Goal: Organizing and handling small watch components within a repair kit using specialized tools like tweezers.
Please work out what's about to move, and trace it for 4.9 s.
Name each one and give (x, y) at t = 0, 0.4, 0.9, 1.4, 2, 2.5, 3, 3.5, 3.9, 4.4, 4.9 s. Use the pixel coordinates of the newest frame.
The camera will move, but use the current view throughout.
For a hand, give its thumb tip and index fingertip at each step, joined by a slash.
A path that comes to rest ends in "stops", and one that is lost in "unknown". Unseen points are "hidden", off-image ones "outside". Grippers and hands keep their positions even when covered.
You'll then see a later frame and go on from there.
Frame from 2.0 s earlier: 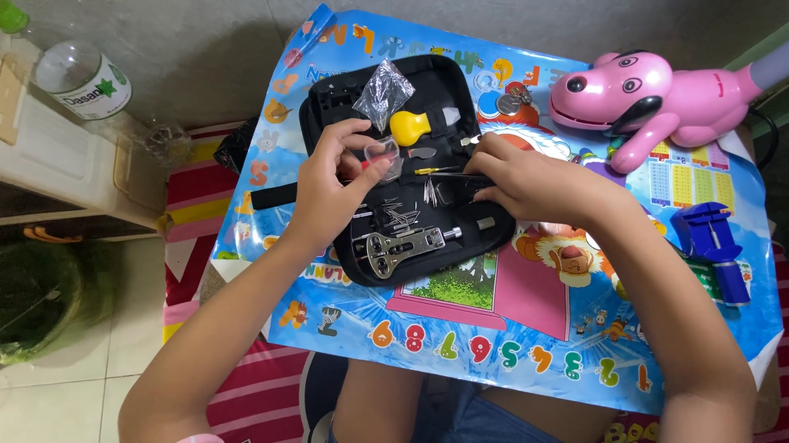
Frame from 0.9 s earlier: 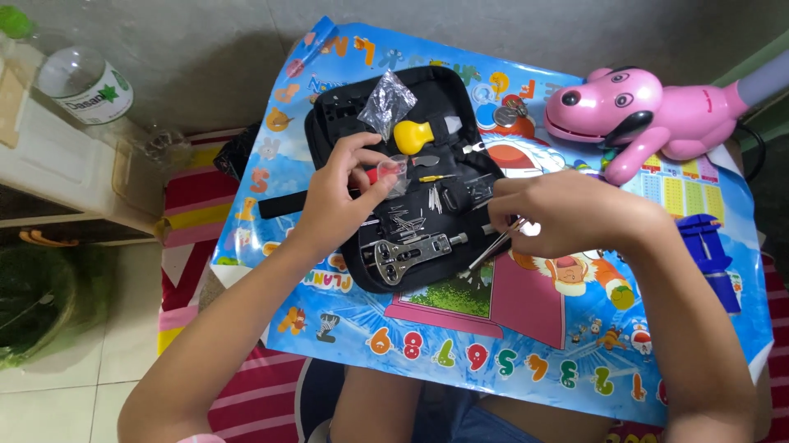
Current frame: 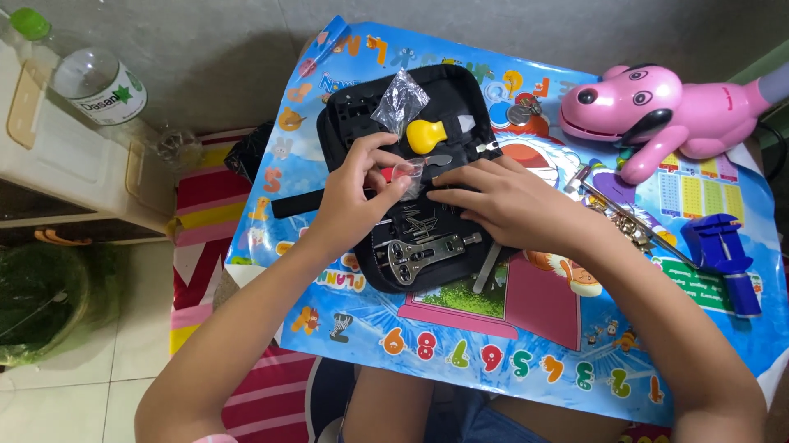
left hand: (406, 180)/(398, 137) (407, 181)/(398, 139) (406, 180)/(396, 140) (406, 179)/(397, 139) (400, 174)/(392, 136) (404, 176)/(396, 139) (406, 173)/(398, 139) (409, 177)/(404, 143) (410, 180)/(405, 143) (410, 182)/(405, 145) (412, 182)/(410, 148)
right hand: (465, 212)/(439, 197) (465, 206)/(445, 200) (461, 199)/(455, 201) (468, 190)/(457, 196) (464, 233)/(477, 231) (474, 258)/(477, 212) (475, 249)/(467, 206) (476, 255)/(465, 206) (472, 263)/(470, 211) (499, 238)/(477, 195) (481, 209)/(461, 181)

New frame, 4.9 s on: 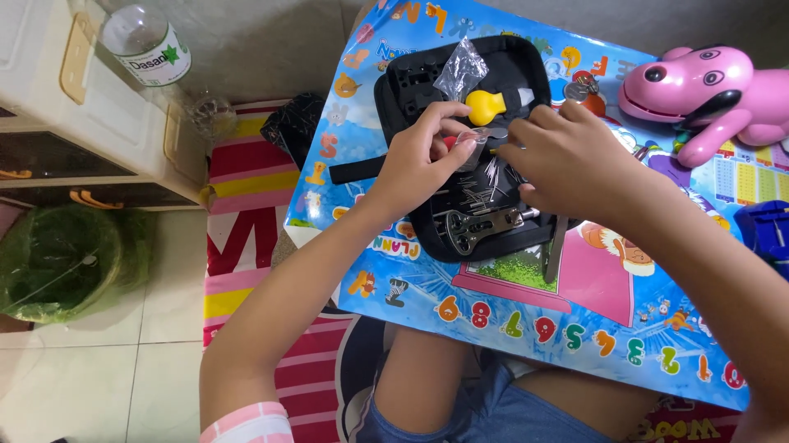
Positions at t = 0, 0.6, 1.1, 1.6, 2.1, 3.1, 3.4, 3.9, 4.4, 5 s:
small clear plastic container: (471, 148) (471, 147) (469, 149) (475, 150) (473, 159) (480, 165) (479, 165) (476, 167) (476, 168) (487, 170)
black watch repair kit case: (478, 150) (478, 150) (481, 148) (493, 147) stops
left hand: (472, 148)/(470, 112) (470, 144)/(471, 112) (472, 146)/(471, 116) (475, 150)/(474, 118) (475, 158)/(475, 127) (481, 169)/(484, 137) (481, 170)/(486, 137) (481, 167)/(487, 136) (479, 167)/(485, 136) (490, 188)/(495, 156)
right hand: (532, 180)/(514, 150) (519, 179)/(517, 158) (568, 176)/(549, 149) (594, 158)/(561, 145) (590, 147)/(580, 145) (525, 168)/(525, 157) (528, 164)/(527, 148) (509, 165)/(519, 157) (516, 163)/(517, 159) (518, 163)/(524, 165)

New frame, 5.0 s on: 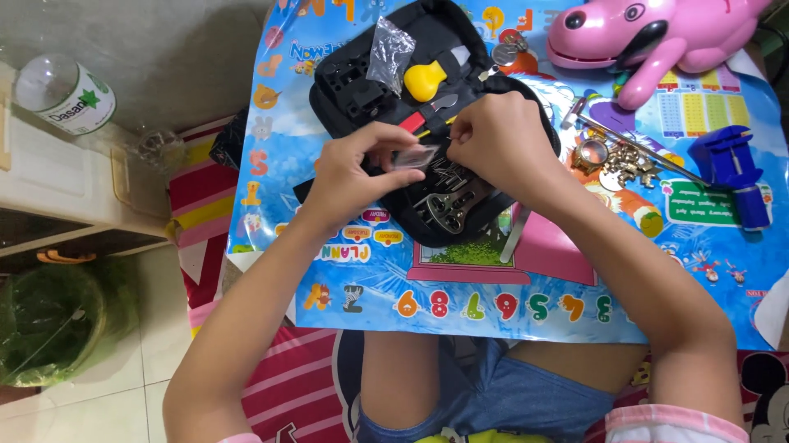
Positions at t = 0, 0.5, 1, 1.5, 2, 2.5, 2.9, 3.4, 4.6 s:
small clear plastic container: (413, 158) (429, 185) (440, 194) (439, 203) (433, 147) (448, 146) (441, 145) (437, 146) (430, 137)
left hand: (421, 175)/(416, 142) (421, 195)/(433, 164) (414, 204)/(449, 169) (412, 226)/(465, 188) (431, 176)/(448, 122) (453, 167)/(454, 119) (448, 165)/(444, 120) (441, 164)/(441, 116) (433, 165)/(432, 119)
right hand: (452, 140)/(460, 141) (470, 144)/(466, 135) (475, 137)/(465, 130) (475, 139)/(469, 130) (474, 129)/(469, 120) (448, 107)/(447, 94) (443, 120)/(443, 109) (442, 130)/(439, 122) (451, 113)/(475, 104)

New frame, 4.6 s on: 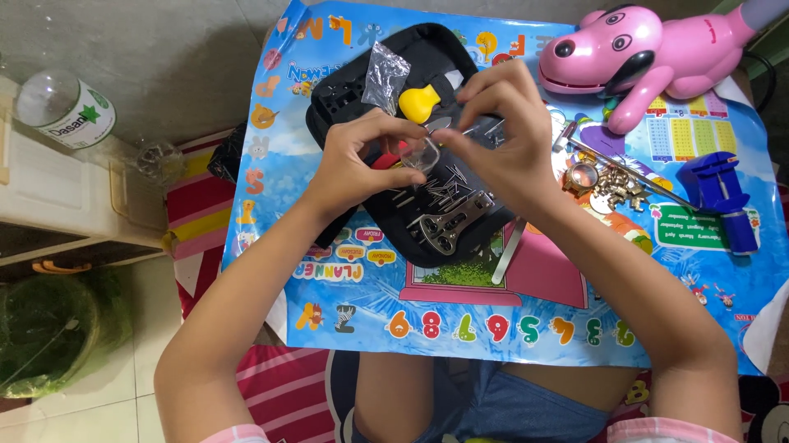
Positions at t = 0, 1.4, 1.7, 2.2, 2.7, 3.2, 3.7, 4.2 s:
small clear plastic container: (420, 155) (362, 115) (392, 144) (409, 164) (376, 133) (377, 141) (373, 139) (381, 148)
left hand: (424, 183)/(422, 137) (376, 142)/(359, 96) (400, 171)/(389, 111) (410, 192)/(400, 123) (386, 157)/(363, 101) (389, 166)/(366, 109) (384, 163)/(359, 106) (389, 172)/(368, 115)
right hand: (440, 133)/(463, 126) (404, 159)/(406, 160) (446, 120)/(443, 117) (413, 153)/(414, 149) (452, 194)/(437, 165) (444, 192)/(422, 178) (455, 203)/(428, 187) (447, 202)/(428, 187)

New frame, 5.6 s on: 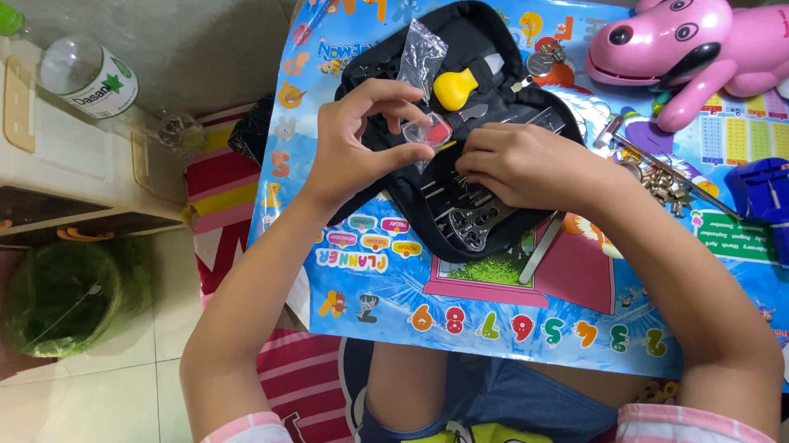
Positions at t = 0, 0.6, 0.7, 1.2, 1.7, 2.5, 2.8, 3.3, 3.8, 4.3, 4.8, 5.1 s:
small clear plastic container: (427, 133) (427, 134) (428, 134) (430, 143) (442, 157) (440, 165) (436, 158) (437, 163) (445, 160) (438, 146) stops
left hand: (435, 160)/(419, 97) (435, 164)/(421, 104) (435, 164)/(420, 108) (440, 170)/(425, 120) (448, 184)/(436, 135) (454, 188)/(445, 138) (448, 177)/(446, 132) (452, 182)/(445, 135) (456, 182)/(444, 133) (449, 148)/(442, 120) (450, 150)/(441, 115) (449, 146)/(439, 113)
right hand: (475, 175)/(468, 168) (486, 176)/(465, 162) (487, 177)/(466, 163) (491, 172)/(478, 162) (520, 125)/(507, 122) (464, 133)/(473, 142) (467, 137)/(455, 142) (465, 173)/(452, 166) (461, 150)/(454, 146) (451, 172)/(462, 179) (462, 194)/(476, 196) (452, 183)/(467, 193)

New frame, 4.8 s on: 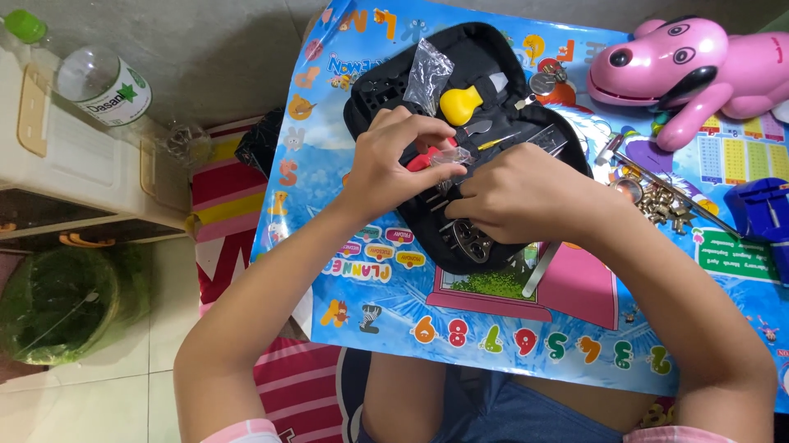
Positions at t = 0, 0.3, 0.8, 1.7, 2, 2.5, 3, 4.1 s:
left hand: (459, 168)/(453, 135) (458, 164)/(450, 133) (454, 157)/(445, 125) (451, 166)/(442, 124) (455, 170)/(448, 130) (458, 170)/(450, 125) (459, 180)/(452, 122) (456, 170)/(447, 119)
right hand: (469, 210)/(483, 213) (460, 200)/(474, 210) (463, 193)/(475, 212) (488, 147)/(486, 150) (476, 129)/(469, 131) (458, 151)/(453, 146) (458, 151)/(451, 154) (460, 205)/(444, 202)

